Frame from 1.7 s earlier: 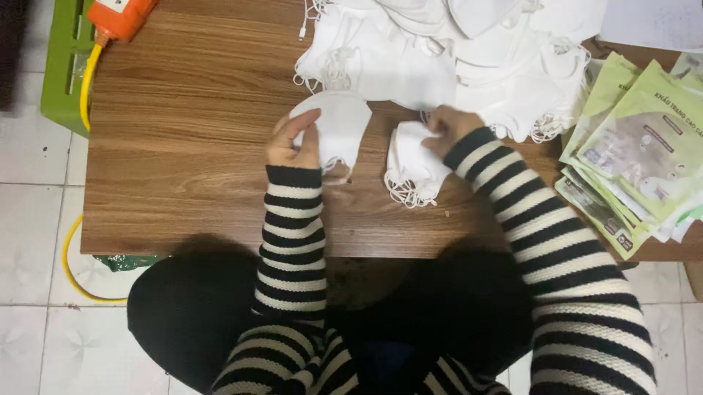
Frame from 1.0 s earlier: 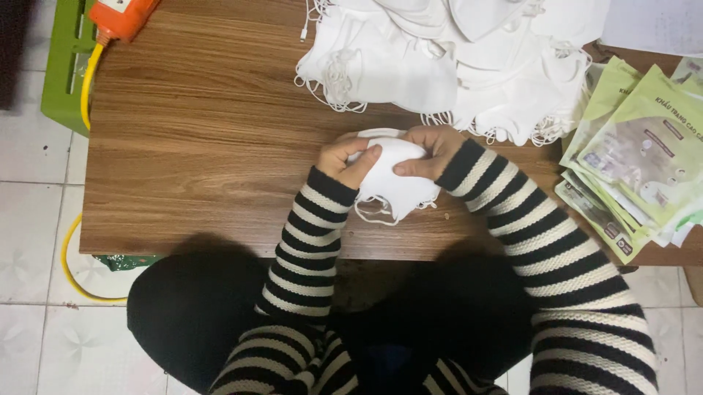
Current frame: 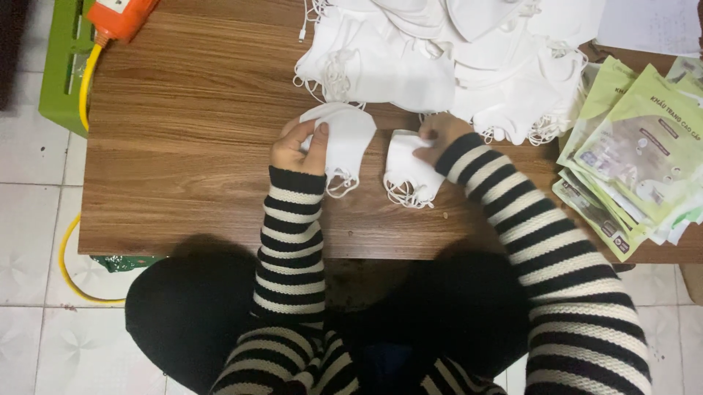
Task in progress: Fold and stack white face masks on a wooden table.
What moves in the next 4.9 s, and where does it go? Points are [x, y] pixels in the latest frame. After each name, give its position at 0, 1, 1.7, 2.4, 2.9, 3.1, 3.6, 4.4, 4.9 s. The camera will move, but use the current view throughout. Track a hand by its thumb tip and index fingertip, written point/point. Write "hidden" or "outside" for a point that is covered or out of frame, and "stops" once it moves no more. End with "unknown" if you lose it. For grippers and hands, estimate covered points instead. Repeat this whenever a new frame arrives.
stack of white face masks: [343, 140] [377, 167] [345, 140] [357, 148] [381, 167] [383, 169] [352, 143] [353, 145] [380, 170]
white face mask: [411, 161] [389, 172] hidden hidden hidden hidden hidden hidden hidden
white face mask: hidden hidden [410, 162] [401, 176] [396, 175] [398, 176] hidden hidden hidden
white face mask: hidden hidden hidden hidden hidden hidden [411, 159] [417, 159] [396, 176]
left hand: [322, 125]/[325, 124] [372, 150]/[377, 145] [319, 125]/[322, 121] [357, 136]/[361, 131] [369, 150]/[374, 145] [378, 156]/[381, 150] [311, 125]/[318, 122] [319, 136]/[339, 131] [374, 149]/[374, 139]
right hand: [414, 149]/[422, 137] [390, 163]/[396, 151] [421, 150]/[423, 134] [407, 145]/[408, 139] [399, 147]/[401, 142] [396, 147]/[400, 144] [413, 157]/[419, 127] [415, 136]/[421, 129] [394, 155]/[398, 148]

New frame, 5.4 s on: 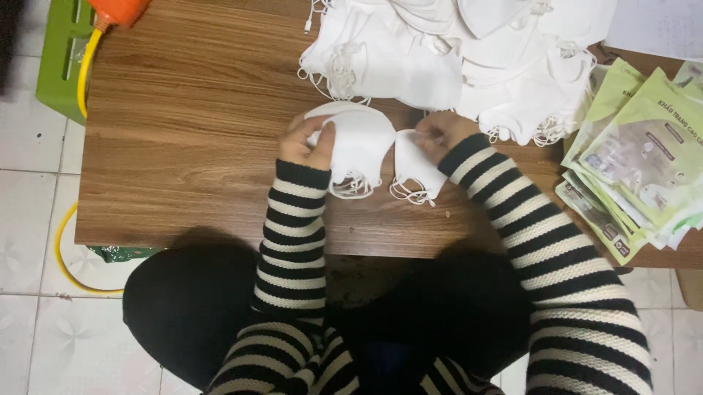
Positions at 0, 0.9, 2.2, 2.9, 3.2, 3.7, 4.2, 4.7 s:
stack of white face masks: [357, 140] [357, 143] [359, 151] [361, 156] [368, 158] [381, 175] [365, 148] [356, 143]
white face mask: hidden hidden [419, 156] [435, 138] [427, 180] [409, 179] hidden hidden
white face mask: hidden hidden hidden hidden hidden hidden [433, 84] [411, 136]
left hand: [330, 124]/[334, 120] [335, 129]/[342, 122] [338, 130]/[342, 127] [337, 128]/[340, 122] [365, 134]/[370, 130] [384, 143]/[391, 131] [337, 123]/[339, 110] [323, 118]/[323, 105]
right hand: [417, 144]/[418, 131] [419, 149]/[422, 142] [417, 144]/[424, 127] [439, 130]/[444, 116] [416, 163]/[421, 154] [395, 163]/[405, 155] [456, 125]/[444, 113] [412, 153]/[411, 141]

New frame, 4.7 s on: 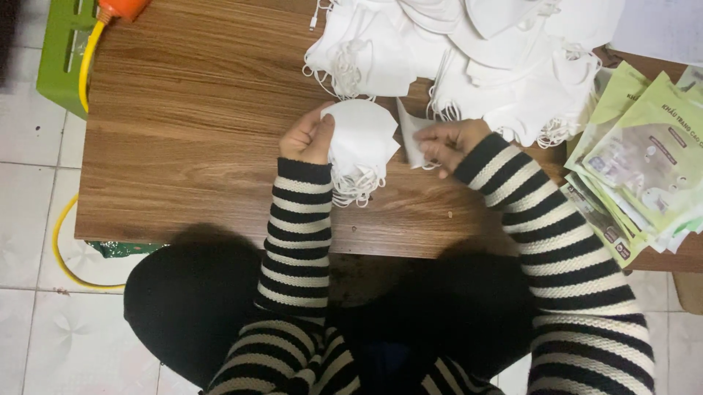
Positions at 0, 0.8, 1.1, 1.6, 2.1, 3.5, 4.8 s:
stack of white face masks: [360, 140] [354, 140] [353, 139] [374, 164] [386, 172] [345, 126] [356, 135]
white face mask: [415, 135] [400, 131] [399, 161] [411, 181] [410, 180] hidden hidden
white face mask: hidden hidden hidden hidden hidden [427, 127] [435, 151]
left hand: [328, 115]/[328, 102] [326, 115]/[326, 102] [325, 115]/[326, 101] [376, 139]/[383, 127] [392, 148]/[395, 132] [299, 109]/[298, 93] [320, 112]/[315, 97]
right hand: [416, 152]/[415, 140] [393, 153]/[383, 145] [412, 154]/[410, 150] [399, 164]/[411, 167] [393, 158]/[403, 160] [466, 155]/[460, 139] [480, 118]/[485, 116]

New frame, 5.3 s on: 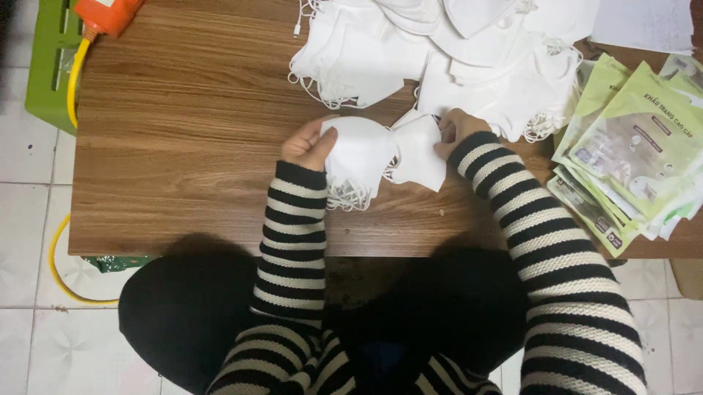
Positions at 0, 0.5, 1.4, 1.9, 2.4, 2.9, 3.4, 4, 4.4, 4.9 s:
stack of white face masks: [357, 154] [357, 158] [363, 157] [363, 162] [358, 162] [373, 171] [363, 168] [358, 166] [365, 167] [371, 168]
white face mask: hidden hidden [420, 150] [419, 147] [422, 139] [386, 172] hidden hidden hidden hidden
white face mask: hidden hidden hidden hidden hidden hidden [413, 149] [435, 110] [400, 168] [395, 168]
left hand: [336, 129]/[331, 116] [338, 133]/[341, 120] [339, 135]/[336, 114] [339, 137]/[349, 130] [343, 137]/[351, 131] [361, 142]/[360, 140] [345, 140]/[346, 140] [338, 139]/[340, 138] [359, 138]/[367, 133] [362, 139]/[372, 133]
right hand: [437, 150]/[443, 130] [436, 124]/[436, 111] [426, 135]/[437, 131] [435, 135]/[442, 123] [438, 104]/[448, 94] [398, 140]/[402, 141] [421, 146]/[438, 127] [458, 95]/[469, 81] [408, 147]/[411, 132] [401, 148]/[408, 138]

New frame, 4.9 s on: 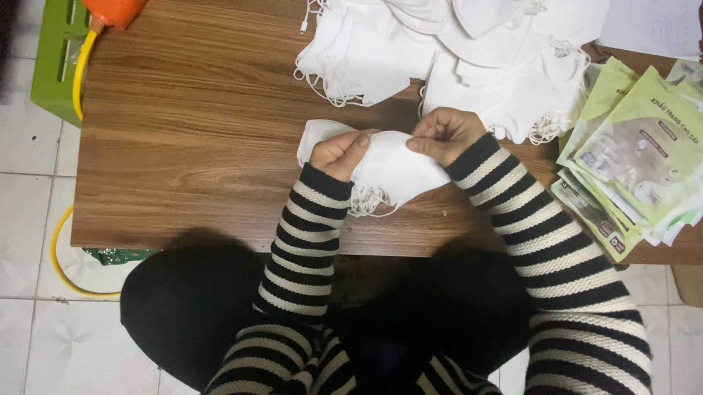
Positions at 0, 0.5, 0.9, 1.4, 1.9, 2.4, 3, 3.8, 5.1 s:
stack of white face masks: [376, 167] [367, 159] [371, 164] [366, 169] [361, 152] [364, 156] [387, 163] [377, 169] [373, 169]
white face mask: [400, 167] [395, 153] [393, 166] [388, 167] hidden hidden hidden hidden hidden
white face mask: hidden hidden hidden hidden [374, 45] [427, 83] [469, 158] [455, 148] [442, 154]
left hand: [368, 137]/[378, 131] [354, 128]/[364, 124] [359, 132]/[369, 128] [364, 142]/[360, 108] [333, 128]/[340, 118] [338, 130]/[346, 124] [365, 138]/[376, 130] [359, 143]/[372, 137] [365, 143]/[376, 134]
right hand: [406, 147]/[413, 137] [413, 131]/[423, 123] [396, 142]/[404, 134] [387, 133]/[396, 129] [369, 74]/[397, 21] [453, 78]/[448, 55] [475, 149]/[486, 120] [474, 135]/[478, 123] [450, 128]/[455, 115]

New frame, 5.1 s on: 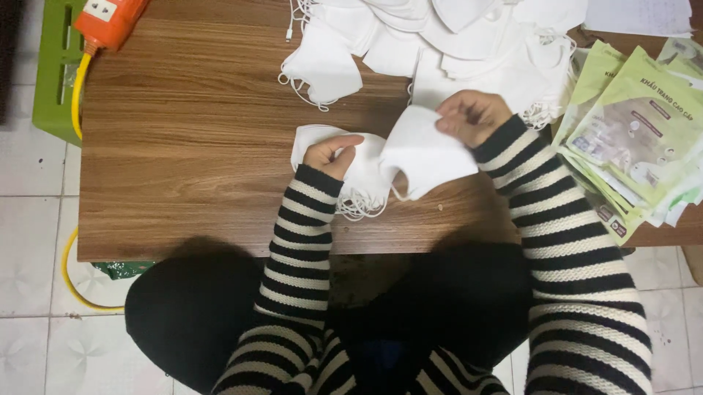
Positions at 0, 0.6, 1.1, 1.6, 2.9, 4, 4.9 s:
stack of white face masks: [360, 170] [374, 173] [368, 169] [372, 163] [377, 176] [385, 175] [377, 180]
white face mask: [426, 151] [387, 175] hidden hidden hidden hidden hidden
white face mask: hidden hidden [438, 140] [437, 136] [396, 175] hidden hidden
white face mask: hidden hidden hidden hidden hidden [439, 127] [398, 175]
left hand: [352, 146]/[361, 136] [361, 146]/[366, 145] [354, 142]/[354, 145] [356, 136]/[359, 134] [358, 145]/[368, 141] [362, 149]/[369, 145] [366, 148]/[372, 142]
right hand: [431, 126]/[435, 112] [393, 145]/[404, 140] [448, 132]/[462, 107] [448, 130]/[457, 114] [394, 147]/[397, 141] [448, 121]/[459, 107] [396, 157]/[402, 153]

